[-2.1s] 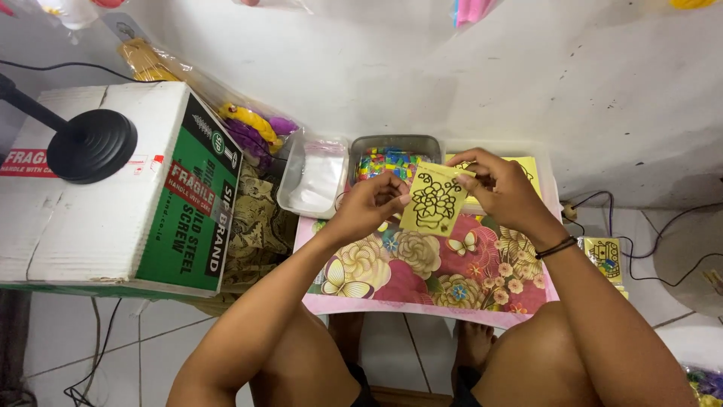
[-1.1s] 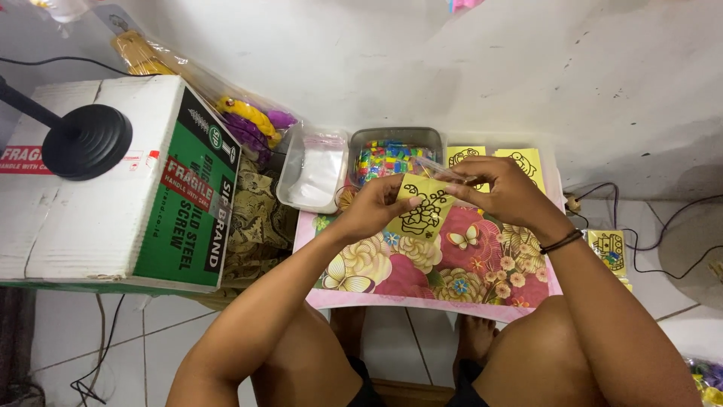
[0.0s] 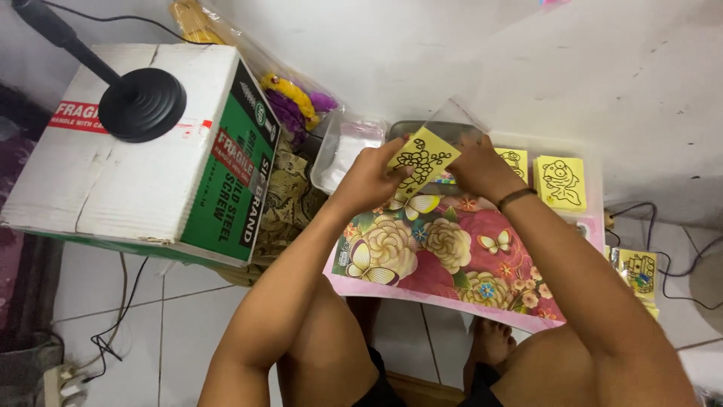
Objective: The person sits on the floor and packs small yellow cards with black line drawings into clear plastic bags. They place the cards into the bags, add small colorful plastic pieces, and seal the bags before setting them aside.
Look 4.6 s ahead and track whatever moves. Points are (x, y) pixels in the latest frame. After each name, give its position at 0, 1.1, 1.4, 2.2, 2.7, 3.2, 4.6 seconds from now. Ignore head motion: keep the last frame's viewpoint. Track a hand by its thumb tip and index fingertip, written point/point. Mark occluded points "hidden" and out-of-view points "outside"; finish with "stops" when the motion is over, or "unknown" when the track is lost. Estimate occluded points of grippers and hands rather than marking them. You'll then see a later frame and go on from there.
yellow card with flower drawing: (421, 162) (431, 176) (430, 186) (447, 216) (451, 222) (456, 222) (464, 195)
clear plastic bag: (430, 151) (437, 170) (440, 175) (453, 211) (457, 218) (465, 219) (481, 196)
strip of colorful plastic pieces: hidden (458, 144) (503, 144) (485, 181) (471, 200) (459, 211) (453, 175)
left hand: (414, 176)/(413, 153) (415, 187)/(421, 168) (417, 195)/(423, 176) (433, 216)/(442, 195) (439, 221)/(450, 201) (446, 224)/(456, 202) (429, 177)/(435, 183)
right hand: (456, 168)/(456, 171) (457, 143)/(456, 134) (519, 136)/(529, 99) (508, 179)/(505, 159) (494, 195)/(489, 160) (479, 210)/(473, 205) (476, 185)/(479, 187)

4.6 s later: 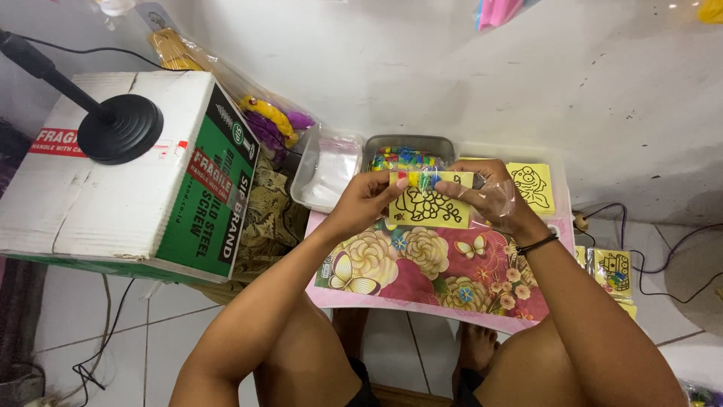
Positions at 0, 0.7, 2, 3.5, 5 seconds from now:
yellow card with flower drawing: (430, 199) (389, 160) (388, 173) (424, 181) (413, 175)
clear plastic bag: (446, 199) (402, 157) (397, 171) (441, 179) (426, 174)
strip of colorful plastic pieces: (419, 181) (371, 146) (377, 153) (407, 162) (400, 166)
left hand: (398, 184)/(405, 190) (360, 154)/(369, 160) (363, 159)/(374, 164) (391, 165)/(403, 168) (404, 191)/(398, 165)
right hand: (439, 189)/(442, 190) (446, 162)/(431, 169) (388, 181)/(399, 176) (452, 187)/(448, 174) (458, 174)/(440, 182)

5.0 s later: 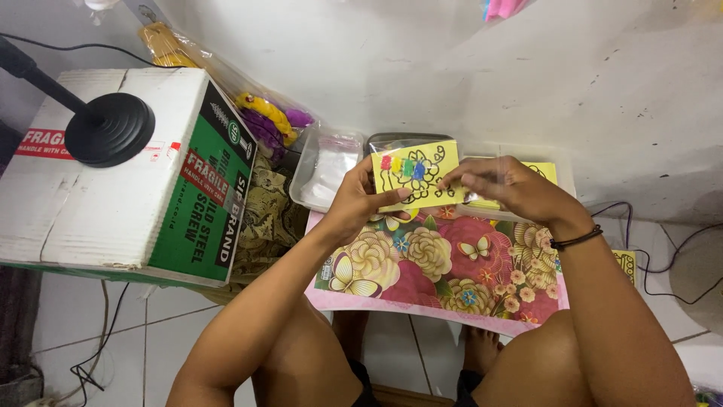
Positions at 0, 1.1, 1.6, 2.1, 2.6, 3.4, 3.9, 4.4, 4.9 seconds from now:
yellow card with flower drawing: (417, 176) (453, 177) (439, 200) (438, 187) (450, 187) (446, 186) (446, 187) (451, 183) (456, 181)
clear plastic bag: (430, 175) (454, 173) (438, 190) (438, 185) (450, 187) (446, 186) (446, 187) (451, 183) (456, 181)
strip of colorful plastic pieces: (403, 167) (443, 189) (435, 213) (439, 197) (445, 203) (439, 202) (440, 202) (444, 199) (449, 197)
left hand: (408, 193)/(401, 166) (398, 178)/(388, 144) (401, 180)/(380, 138) (402, 177)/(405, 170) (400, 175)/(394, 143) (410, 190)/(417, 175) (415, 201)/(418, 167) stops
right hand: (464, 176)/(444, 184) (482, 170)/(519, 83) (465, 189)/(460, 129) (467, 178)/(461, 168) (475, 164)/(476, 158) (471, 164)/(472, 159) (471, 163)/(472, 156) (474, 158)/(476, 151) (479, 153)/(482, 148)

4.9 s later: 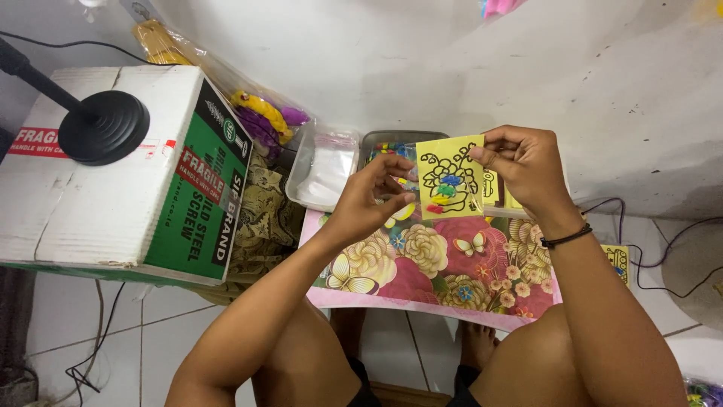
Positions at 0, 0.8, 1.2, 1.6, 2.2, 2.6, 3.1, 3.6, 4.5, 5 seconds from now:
yellow card with flower drawing: (451, 177) (447, 183) (438, 184) (437, 181) (441, 175) (504, 147) (666, 232) (662, 314) (599, 270) (566, 258)
clear plastic bag: (451, 177) (447, 183) (438, 184) (437, 181) (441, 175) (504, 147) (666, 232) (662, 314) (599, 270) (566, 258)
strip of colorful plastic pieces: (444, 193) (439, 200) (433, 202) (429, 197) (435, 190) (489, 163) (633, 240) (631, 312) (581, 275) (566, 270)
left hand: (415, 197)/(412, 166) (403, 176)/(385, 136) (397, 180)/(403, 175) (404, 185)/(406, 164) (403, 189)/(405, 162) (416, 210)/(419, 201) (425, 226)/(430, 217) (411, 226)/(416, 220) (397, 228)/(404, 221) (400, 232)/(404, 224)
right hand: (473, 149)/(476, 144) (467, 157)/(472, 154) (460, 159)/(463, 156) (457, 156)/(467, 130) (467, 158)/(463, 148) (529, 132)/(528, 121) (686, 220)/(681, 211) (672, 321)/(675, 302) (608, 287)/(602, 268) (571, 273)/(565, 257)

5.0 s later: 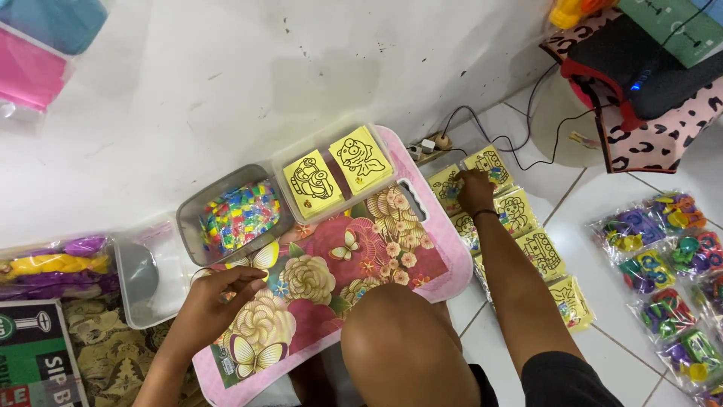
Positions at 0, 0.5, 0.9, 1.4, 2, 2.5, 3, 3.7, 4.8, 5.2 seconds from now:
clear plastic bag: hidden hidden hidden hidden hidden hidden hidden (154, 274) (211, 241) (203, 226)
left hand: (258, 289)/(261, 276) (257, 285)/(260, 274) (254, 287)/(257, 275) (251, 290)/(255, 279) (243, 295)/(250, 284) (256, 325)/(245, 328) (259, 338)/(248, 329) (258, 335)/(244, 335) (163, 233)/(147, 210) (205, 243)/(151, 208)
right hand: (468, 192)/(456, 182) (463, 223)/(462, 211) (464, 221)/(465, 212) (449, 210)/(453, 199) (447, 145)/(446, 122) (204, 227)/(189, 221) (213, 273)/(207, 263) (154, 270)/(168, 276) (243, 245)/(233, 231) (229, 262)/(223, 226)

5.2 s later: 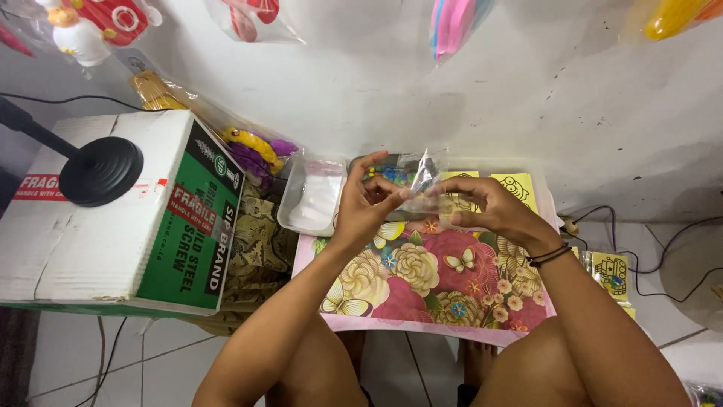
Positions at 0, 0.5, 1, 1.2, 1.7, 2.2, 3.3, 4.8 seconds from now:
clear plastic bag: (420, 184) (419, 197) (416, 209) (418, 199) (421, 200) (416, 204) (417, 216) (399, 212)
yellow card with car drawing: (459, 190) (459, 190) (459, 190) (459, 190) (459, 190) (459, 190) (459, 190) (475, 162)
left hand: (410, 197)/(385, 153) (407, 202)/(398, 168) (405, 217)/(407, 216) (402, 217)/(405, 214) (404, 221)/(402, 213) (404, 220)/(401, 214) (401, 227)/(403, 217) (389, 224)/(391, 212)
right hand: (445, 218)/(427, 192) (437, 202)/(434, 196) (436, 194)/(434, 187) (443, 188)/(442, 190) (447, 180)/(445, 183) (423, 211)/(423, 185) (436, 196)/(437, 202) (494, 177)/(508, 144)

